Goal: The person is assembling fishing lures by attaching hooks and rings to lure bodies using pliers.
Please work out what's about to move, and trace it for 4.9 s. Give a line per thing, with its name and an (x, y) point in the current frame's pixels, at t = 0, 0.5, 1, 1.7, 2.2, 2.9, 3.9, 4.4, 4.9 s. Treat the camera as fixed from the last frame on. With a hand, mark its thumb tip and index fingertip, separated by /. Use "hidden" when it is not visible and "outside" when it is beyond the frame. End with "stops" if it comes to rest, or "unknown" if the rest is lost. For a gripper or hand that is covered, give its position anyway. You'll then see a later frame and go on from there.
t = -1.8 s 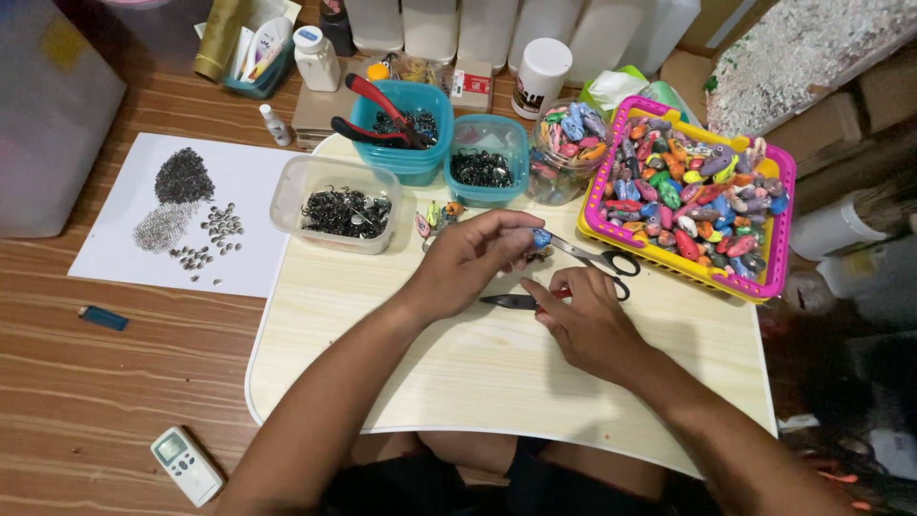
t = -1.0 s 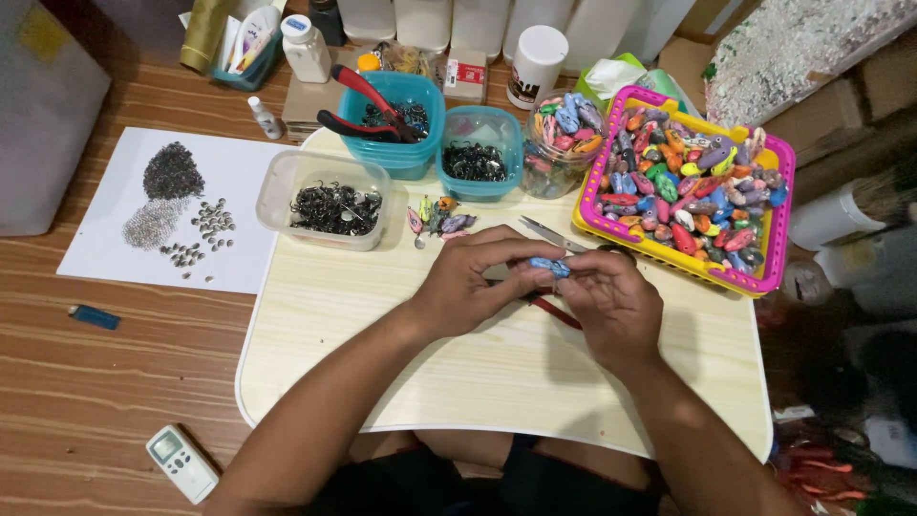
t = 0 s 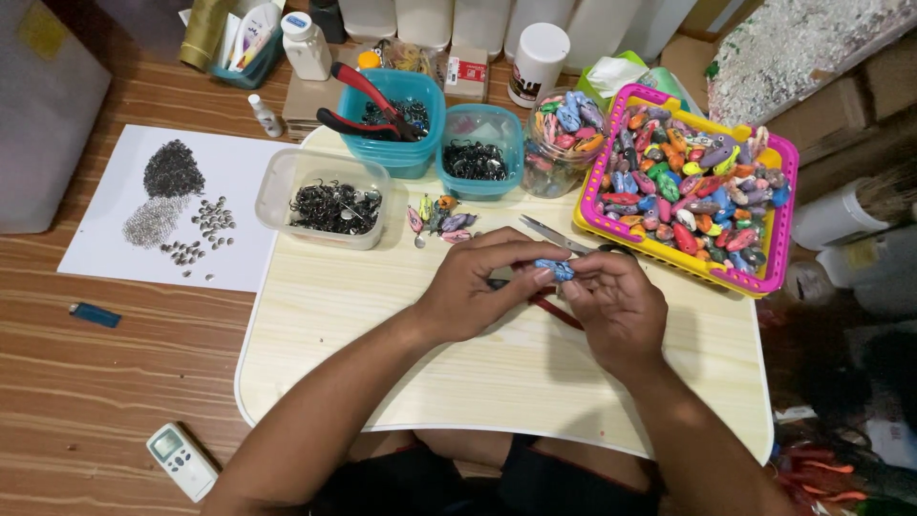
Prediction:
blue patterned fishing lure: (555, 269) (555, 267) (555, 268) (556, 277) (556, 275) (560, 277) (560, 273) (544, 252) (527, 242)
left hand: (552, 274)/(566, 247) (557, 275)/(565, 246) (556, 277)/(550, 251) (555, 283)/(548, 260) (553, 281)/(549, 259) (552, 282)/(549, 259) (554, 282)/(552, 254) (551, 299)/(542, 225) (541, 272)/(515, 191)
right hand: (571, 283)/(580, 263) (574, 281)/(582, 257) (578, 279)/(576, 258) (563, 291)/(566, 273) (570, 293)/(574, 277) (561, 290)/(569, 265) (569, 290)/(583, 269) (555, 288)/(578, 273) (549, 285)/(572, 267)

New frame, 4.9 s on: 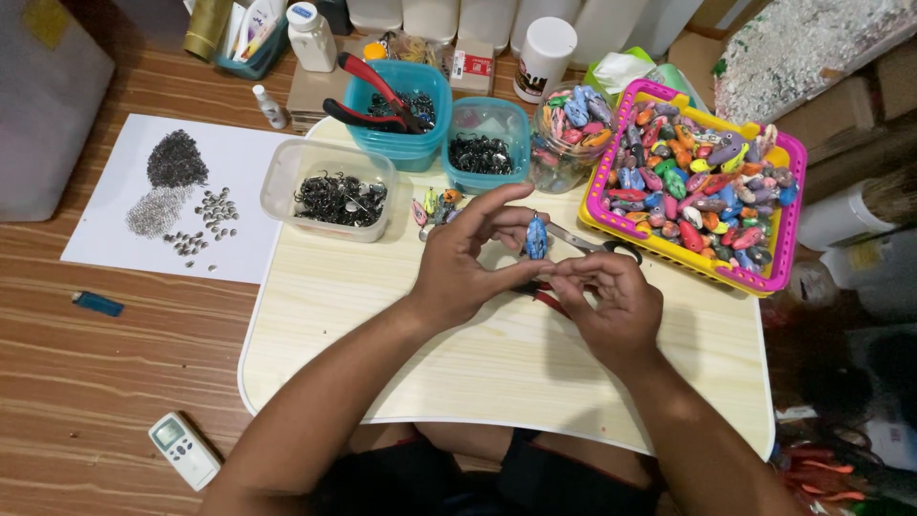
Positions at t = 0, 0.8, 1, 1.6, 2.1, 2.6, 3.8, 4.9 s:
red-handled long-nose pliers: (540, 291) (540, 291) (541, 292) (600, 291) (609, 282) (602, 282) (600, 274) (540, 298)
left hand: (550, 268)/(525, 186) (548, 265)/(516, 175) (548, 261)/(528, 188) (548, 264)/(553, 234) (543, 274)/(545, 247) (543, 280)/(544, 255) (550, 276)/(542, 261) (538, 247)/(542, 214)
right hand: (556, 282)/(580, 264) (550, 283)/(573, 261) (542, 296)/(558, 267) (618, 309)/(606, 293) (623, 293)/(611, 263) (621, 292)/(609, 266) (609, 272)/(609, 267) (546, 315)/(540, 275)

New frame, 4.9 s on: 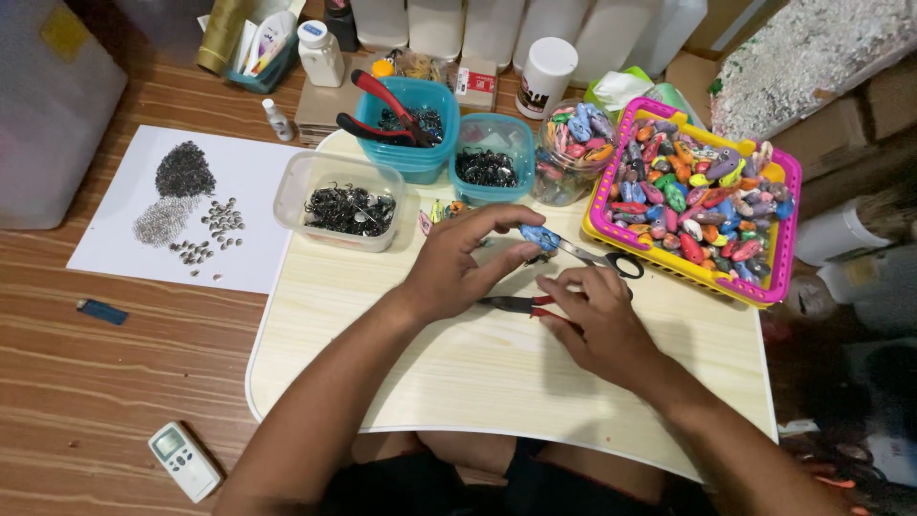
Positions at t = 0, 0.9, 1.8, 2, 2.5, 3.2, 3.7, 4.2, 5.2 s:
blue patterned fishing lure: (539, 236) (556, 269) (559, 269) (560, 261) (560, 260) (546, 248) (535, 235) stops
left hand: (536, 249)/(539, 218) (554, 274)/(565, 252) (557, 277)/(572, 248) (553, 261)/(564, 230) (542, 247)/(562, 233) (533, 297)/(544, 219) (544, 265)/(531, 192) (538, 260)/(518, 176) (541, 259)/(525, 181)
right hand: (543, 318)/(537, 279) (579, 287)/(577, 266) (568, 290)/(583, 268) (564, 290)/(587, 269) (558, 286)/(585, 278) (545, 283)/(570, 261) (555, 329)/(550, 290) stops

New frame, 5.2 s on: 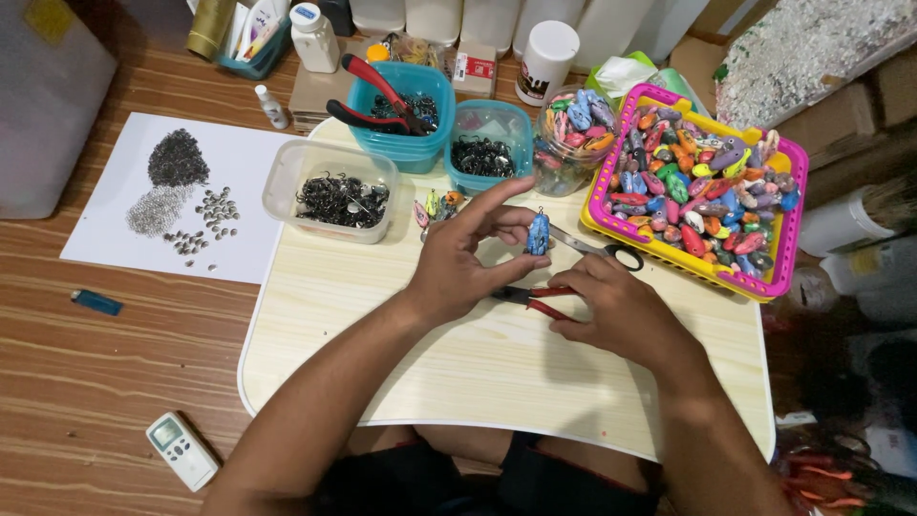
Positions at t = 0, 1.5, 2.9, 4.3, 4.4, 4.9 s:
blue patterned fishing lure: (539, 234) (575, 268) (578, 265) (566, 255) (564, 251) (545, 225)
left hand: (542, 260)/(527, 179) (561, 282)/(575, 246) (562, 280)/(566, 243) (559, 267)/(566, 235) (559, 267)/(564, 235) (543, 244)/(538, 213)
right hand: (558, 328)/(552, 287) (584, 274)/(592, 257) (586, 276)/(599, 256) (584, 271)/(594, 251) (585, 268)/(595, 244) (579, 269)/(590, 245)

